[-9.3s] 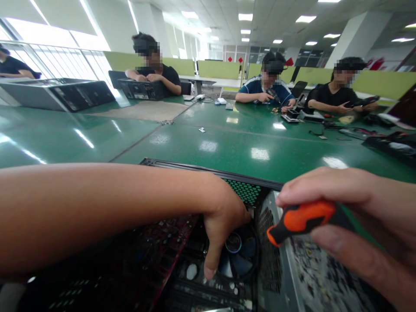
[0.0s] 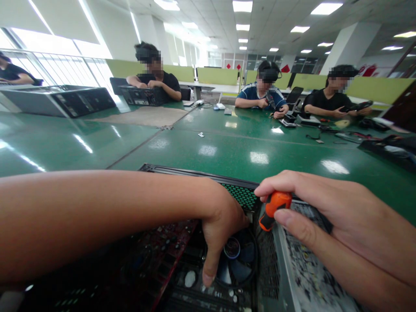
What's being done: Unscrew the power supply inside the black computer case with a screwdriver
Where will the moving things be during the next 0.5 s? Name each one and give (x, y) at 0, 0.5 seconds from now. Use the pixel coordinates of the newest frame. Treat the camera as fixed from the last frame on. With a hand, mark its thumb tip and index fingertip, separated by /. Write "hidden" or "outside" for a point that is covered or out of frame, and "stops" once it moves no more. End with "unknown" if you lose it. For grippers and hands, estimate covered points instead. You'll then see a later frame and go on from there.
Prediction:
left hand: (207, 277)/(263, 243) (210, 277)/(252, 255)
right hand: (279, 215)/(256, 203) (266, 227)/(258, 207)

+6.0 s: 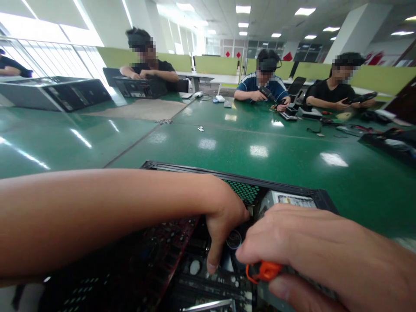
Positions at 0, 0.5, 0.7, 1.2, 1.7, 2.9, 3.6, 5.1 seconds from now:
orange and black screwdriver: (261, 271) (259, 289) (252, 254) (270, 194) (271, 198) (265, 203) (299, 226) (380, 306)
right hand: (280, 275)/(247, 275) outside/(244, 305) (265, 256)/(236, 255) (281, 203)/(254, 188) (283, 212)/(266, 214) (271, 205)/(253, 201) (313, 231)/(289, 215) (395, 294)/(356, 272)

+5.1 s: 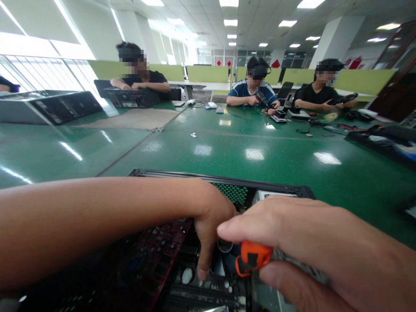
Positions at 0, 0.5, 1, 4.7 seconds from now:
orange and black screwdriver: (251, 258) (242, 205) (242, 205) (238, 209)
right hand: (275, 252)/(234, 234) (255, 205)/(223, 185) (253, 207)/(225, 191) (254, 212)/(226, 191)

